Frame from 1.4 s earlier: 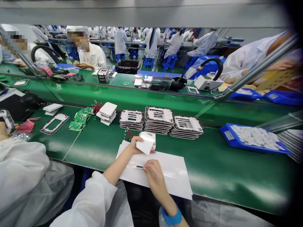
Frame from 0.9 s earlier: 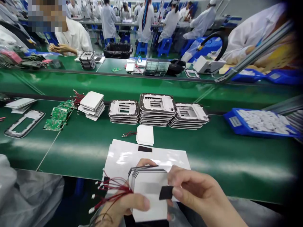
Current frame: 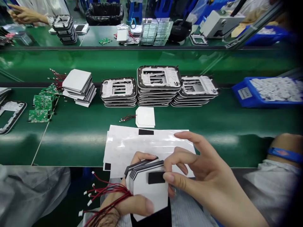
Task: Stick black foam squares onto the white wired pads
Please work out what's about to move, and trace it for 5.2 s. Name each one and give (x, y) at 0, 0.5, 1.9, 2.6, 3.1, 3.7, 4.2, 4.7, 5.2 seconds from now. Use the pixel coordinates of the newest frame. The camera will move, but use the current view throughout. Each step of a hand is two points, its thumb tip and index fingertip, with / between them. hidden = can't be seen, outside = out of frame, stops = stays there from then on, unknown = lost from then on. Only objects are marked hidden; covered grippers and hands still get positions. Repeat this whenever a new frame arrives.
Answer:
stack of white wired pads: (148, 188) (148, 187) (147, 187) (145, 182) (144, 177) (131, 168) (111, 176) (96, 172) (93, 151)
white wired pad: (150, 191) (150, 190) (150, 191) (148, 186) (145, 181) (141, 156) (96, 122) (87, 124) (87, 124)
white wired pad: hidden hidden hidden hidden hidden hidden (112, 176) (97, 173) (93, 152)
black foam square: (157, 178) (155, 177) (153, 175) (150, 171) (145, 164) (144, 140) (112, 126) (89, 116) (89, 116)
left hand: (154, 212)/(152, 159) (156, 212)/(153, 160) (159, 209)/(153, 160) (156, 206)/(149, 155) (147, 189)/(146, 151) (134, 170)/(136, 141) (110, 182)/(119, 153) (89, 175)/(102, 149) (86, 150)/(96, 130)
right hand: (163, 168)/(173, 138) (162, 166)/(170, 139) (161, 166)/(181, 167) (158, 163)/(176, 171) (151, 156)/(161, 151) (143, 139)/(142, 144) (91, 110)/(96, 114) (90, 113)/(96, 110) (173, 147)/(168, 133)

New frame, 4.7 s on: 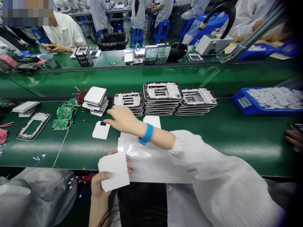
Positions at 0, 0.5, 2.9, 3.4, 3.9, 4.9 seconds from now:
stack of white wired pads: (114, 172) (109, 154) hidden (166, 138) (146, 121) (139, 115)
white wired pad: (115, 172) (110, 155) hidden hidden (146, 122) (139, 115)
glossy white backing sheet: (156, 159) (164, 159) hidden hidden hidden hidden
left hand: (109, 173)/(118, 153) (105, 152)/(111, 136) unknown
right hand: (108, 121)/(111, 119) (181, 154)/(175, 140) unknown

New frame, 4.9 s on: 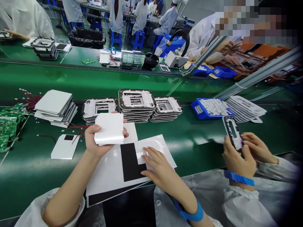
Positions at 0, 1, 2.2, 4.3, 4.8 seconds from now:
stack of white wired pads: (109, 129) (136, 150) (141, 167) (132, 208) (131, 209)
white wired pad: (109, 129) (136, 150) (141, 168) (136, 212) (135, 212)
black foam square: hidden hidden (173, 157) (138, 199) (138, 200)
left hand: (102, 127)/(118, 112) (135, 149)/(145, 137) (140, 171)/(151, 147) outside/(138, 174) unknown
right hand: (144, 171)/(141, 159) (147, 171)/(146, 174) (175, 160)/(175, 160) (143, 188)/(160, 162) (141, 191)/(159, 167)

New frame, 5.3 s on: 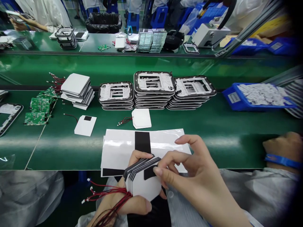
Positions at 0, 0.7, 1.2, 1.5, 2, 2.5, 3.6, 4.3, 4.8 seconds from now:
stack of white wired pads: (143, 180) (143, 173) (131, 161) (124, 155) (123, 154) (124, 154) (138, 148) stops
white wired pad: (146, 184) (146, 175) (138, 147) (95, 126) (86, 126) (82, 126) (87, 121) stops
white wired pad: hidden hidden hidden (127, 154) (124, 154) (125, 154) (140, 148) stops
black foam square: (150, 172) (147, 161) (143, 132) (98, 114) hidden hidden (88, 114) stops
black foam square: hidden hidden hidden hidden hidden hidden (155, 164) (153, 165) (161, 177)
left hand: (152, 212)/(149, 158) (50, 117)/(53, 106) unknown
right hand: (156, 162)/(175, 148) (142, 156)/(150, 145) (140, 126)/(143, 132) (94, 110)/(97, 115) (82, 115)/(87, 114) (80, 136)/(82, 120) (165, 163)/(163, 158) (162, 162)/(160, 166) (174, 181)/(163, 181)

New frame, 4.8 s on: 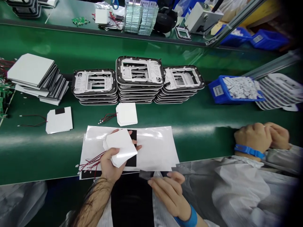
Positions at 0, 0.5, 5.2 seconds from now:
stack of white wired pads: (121, 148) (123, 163) hidden
white wired pad: (122, 148) (125, 161) hidden
black foam square: (145, 175) hidden (125, 164)
left hand: (119, 148)/(117, 127) (120, 171)/(125, 136) unknown

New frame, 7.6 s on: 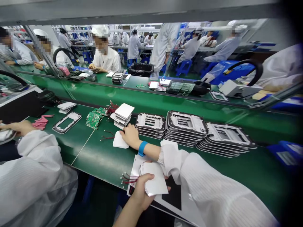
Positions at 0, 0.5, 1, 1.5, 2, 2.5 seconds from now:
stack of white wired pads: (154, 178) (153, 179) (155, 177) (159, 165) stops
left hand: (153, 175)/(153, 161) (154, 174)/(147, 160) (157, 172)/(148, 157) (161, 162)/(152, 149) stops
right hand: (121, 132)/(123, 129) (182, 162)/(178, 163) (183, 173)/(178, 175) (179, 171)/(175, 174) (182, 170)/(176, 172) (183, 172)/(180, 174)

